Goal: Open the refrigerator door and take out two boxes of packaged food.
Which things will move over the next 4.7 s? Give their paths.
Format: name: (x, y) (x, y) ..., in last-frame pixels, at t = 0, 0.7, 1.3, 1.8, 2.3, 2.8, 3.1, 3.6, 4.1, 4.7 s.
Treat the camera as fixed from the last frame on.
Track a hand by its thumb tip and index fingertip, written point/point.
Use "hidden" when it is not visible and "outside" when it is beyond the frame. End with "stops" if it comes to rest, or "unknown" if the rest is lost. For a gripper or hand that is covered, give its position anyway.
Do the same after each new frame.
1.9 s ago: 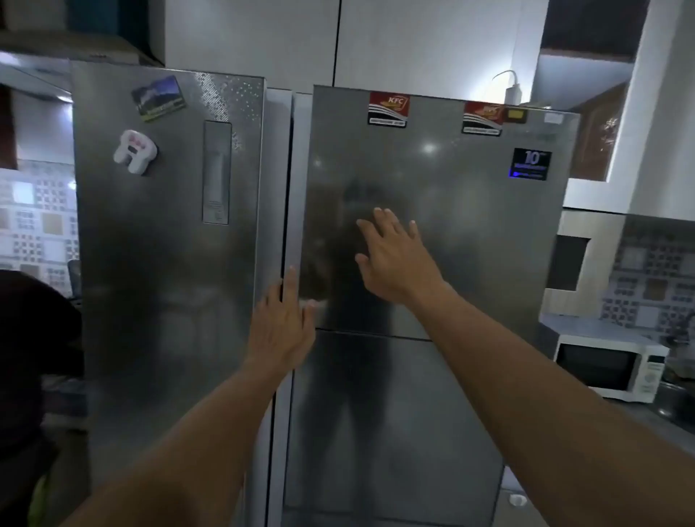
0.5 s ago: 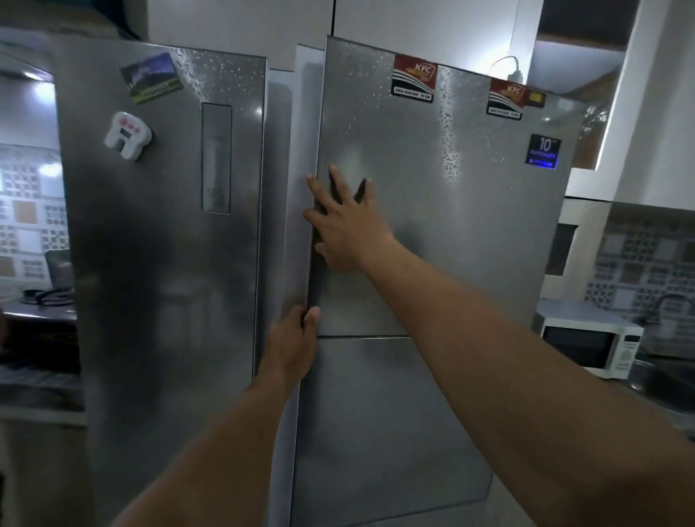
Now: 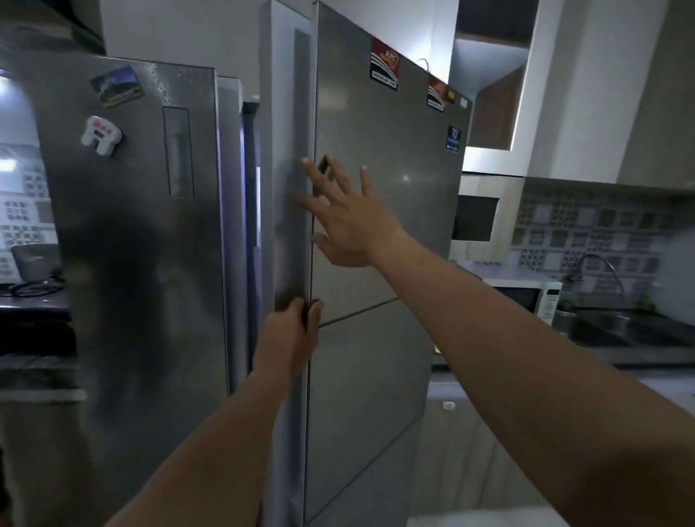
steel refrigerator door with KFC magnets: (364, 304) (425, 369) (486, 374) (515, 359) (547, 332) stops
left hand: (318, 303)/(307, 323) (452, 410)/(489, 381) (501, 364)/(497, 322) (531, 331)/(510, 283) (566, 330)/(546, 281) (560, 320)/(540, 278) (566, 318)/(550, 276) (575, 317)/(561, 276) (583, 313)/(568, 276) (532, 296)/(518, 258)
right hand: (313, 232)/(299, 195) (475, 256)/(526, 191) (568, 319)/(599, 256) (637, 328)/(644, 303) (652, 317)/(691, 286) (641, 311)/(692, 283) (650, 308)/outside (648, 303)/(690, 276) (653, 304)/(689, 276) (605, 278)/(628, 244)

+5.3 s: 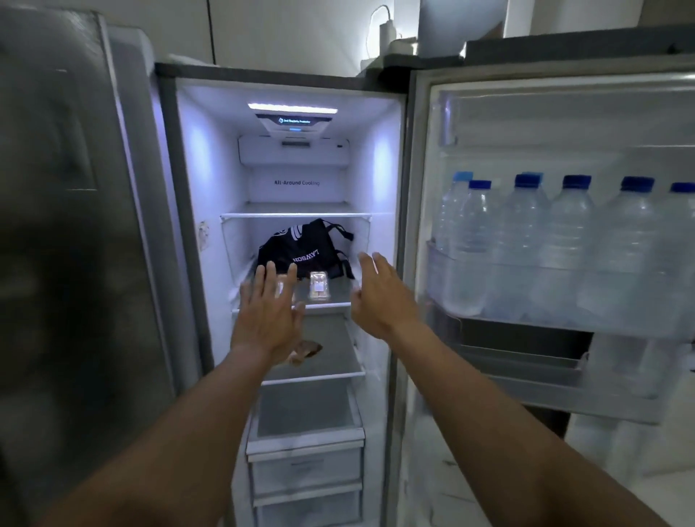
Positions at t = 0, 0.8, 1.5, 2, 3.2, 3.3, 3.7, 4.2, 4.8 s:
packaged triangular sandwich: (280, 286) (280, 286) (285, 281) (280, 281) (276, 273) (282, 271) (333, 296) (538, 371) outside
packaged triangular sandwich: (318, 286) (318, 286) (317, 279) (318, 278) (352, 274) (366, 274) (449, 305) outside outside
left hand: (300, 299)/(290, 262) (282, 285)/(277, 269) (299, 292)/(282, 268) (293, 291)/(276, 269) (291, 293)/(266, 249) (301, 292)/(275, 247) (350, 321)/(325, 261) (571, 423)/(530, 312) outside
right hand: (358, 285)/(362, 252) (318, 279)/(330, 264) (306, 288)/(329, 265) (308, 289)/(330, 269) (335, 298)/(381, 254) (347, 298)/(397, 249) (417, 337)/(494, 279) outside outside

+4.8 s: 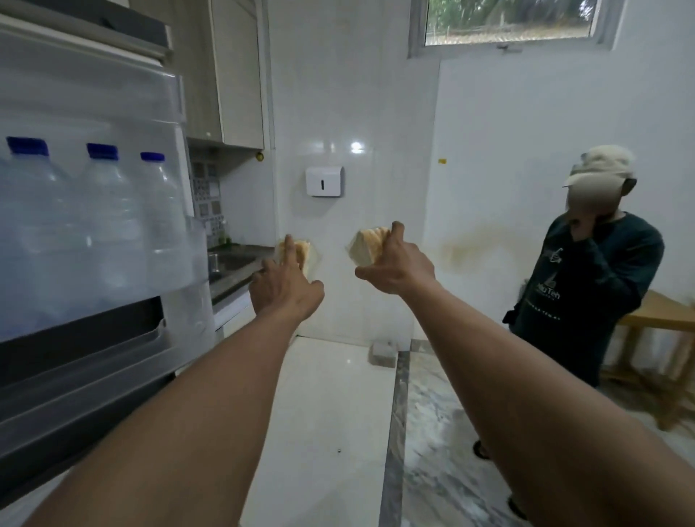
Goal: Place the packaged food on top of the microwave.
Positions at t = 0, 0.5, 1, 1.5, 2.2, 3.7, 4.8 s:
packaged triangular sandwich: (296, 259) (289, 235) (261, 222) (218, 221) (133, 218) (60, 239) (128, 218)
packaged triangular sandwich: (369, 247) (343, 228) (305, 214) (252, 211) (166, 211) (89, 234) hidden
left hand: (317, 280)/(286, 234) (306, 245)/(283, 218) (277, 230)/(256, 210) (231, 229)/(211, 212) (142, 226)/(119, 209) (77, 246)/(47, 231) (105, 200)/(87, 189)
right hand: (358, 269)/(391, 236) (337, 240)/(357, 218) (300, 223)/(314, 205) (252, 219)/(260, 205) (162, 221)/(169, 205) (84, 241)/(95, 227) (113, 199)/(105, 188)

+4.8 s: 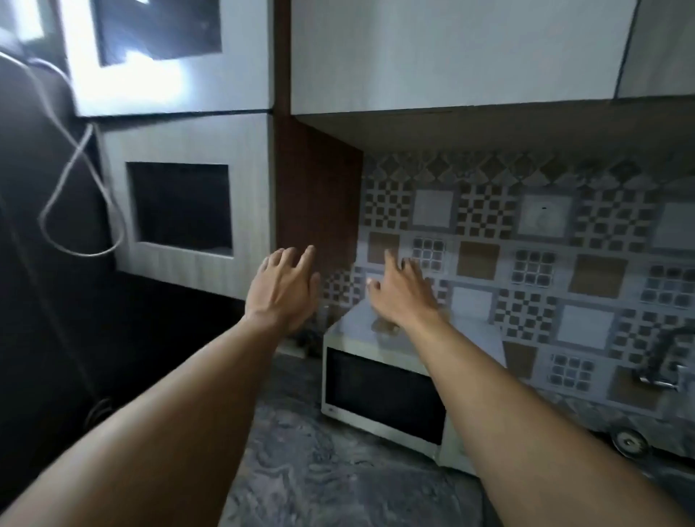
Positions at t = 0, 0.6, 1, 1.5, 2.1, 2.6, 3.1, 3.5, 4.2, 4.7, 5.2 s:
left hand: (315, 273)/(308, 245) outside outside unknown
right hand: (373, 276)/(392, 249) (100, 274)/(140, 229) outside outside unknown

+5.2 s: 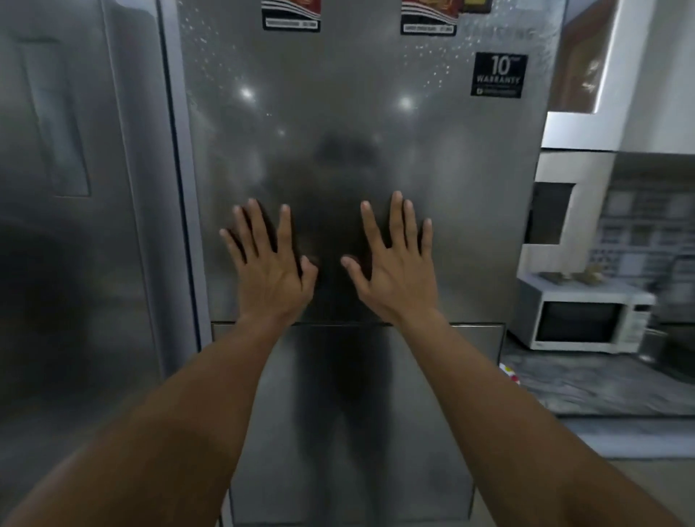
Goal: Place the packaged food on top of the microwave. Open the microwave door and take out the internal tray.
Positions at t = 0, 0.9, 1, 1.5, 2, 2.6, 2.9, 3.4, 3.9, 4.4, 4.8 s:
steel refrigerator door with KFC magnets: (358, 315) (397, 302) (397, 302) hidden hidden hidden hidden hidden hidden hidden hidden
left hand: (303, 257)/(280, 208) (595, 299)/(613, 261) (636, 313)/(650, 273) outside (690, 297)/(678, 281) (656, 298)/(647, 291) (643, 307)/(634, 307) (635, 313)/(633, 320) stops
right hand: (350, 257)/(372, 205) (661, 311)/(667, 266) outside outside outside (681, 297)/(679, 283) (656, 298)/(649, 287) (648, 299)/(641, 297) (646, 300)/(635, 294) stops

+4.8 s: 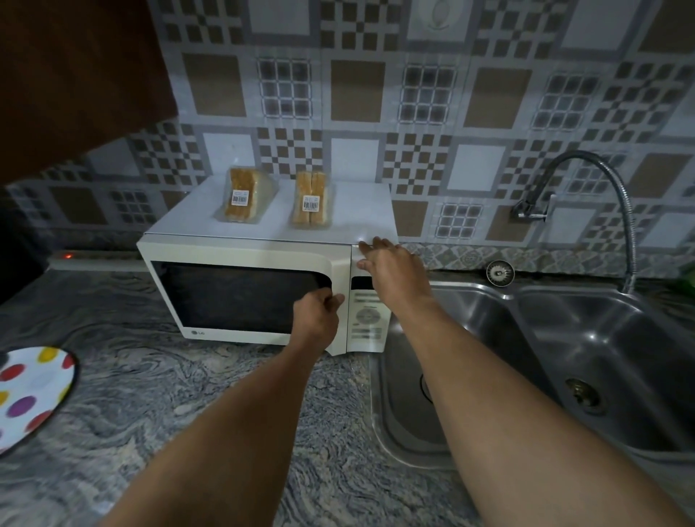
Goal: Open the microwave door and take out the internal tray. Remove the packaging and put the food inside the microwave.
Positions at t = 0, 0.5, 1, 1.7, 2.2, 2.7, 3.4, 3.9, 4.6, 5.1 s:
packaged triangular sandwich: (243, 195) (243, 195) (243, 195) (243, 195) (243, 195) (243, 195) (249, 186) (243, 193) (205, 324) (230, 407)
packaged triangular sandwich: (312, 199) (312, 199) (312, 199) (312, 199) (312, 199) (312, 199) (313, 188) (313, 197) (305, 315) (309, 402)
white microwave door with dark window: (245, 296) (248, 297) (242, 311) (205, 354) (164, 386) (141, 317) stops
left hand: (337, 294)/(331, 314) (337, 294)/(331, 316) (303, 319)/(312, 345) (177, 350)/(142, 329) (121, 310)/(88, 284) (151, 279)/(124, 248) (270, 207)/(234, 159) (259, 213)/(224, 167) (235, 355)/(179, 296) (252, 430)/(205, 377)
right hand: (368, 262)/(362, 240) (365, 262)/(361, 242) (369, 266)/(364, 246) (285, 274)/(290, 257) (217, 274)/(234, 236) (225, 260)/(240, 232) (284, 206)/(332, 165) (286, 219)/(336, 171) (264, 353)/(331, 287) (274, 433)/(330, 378)

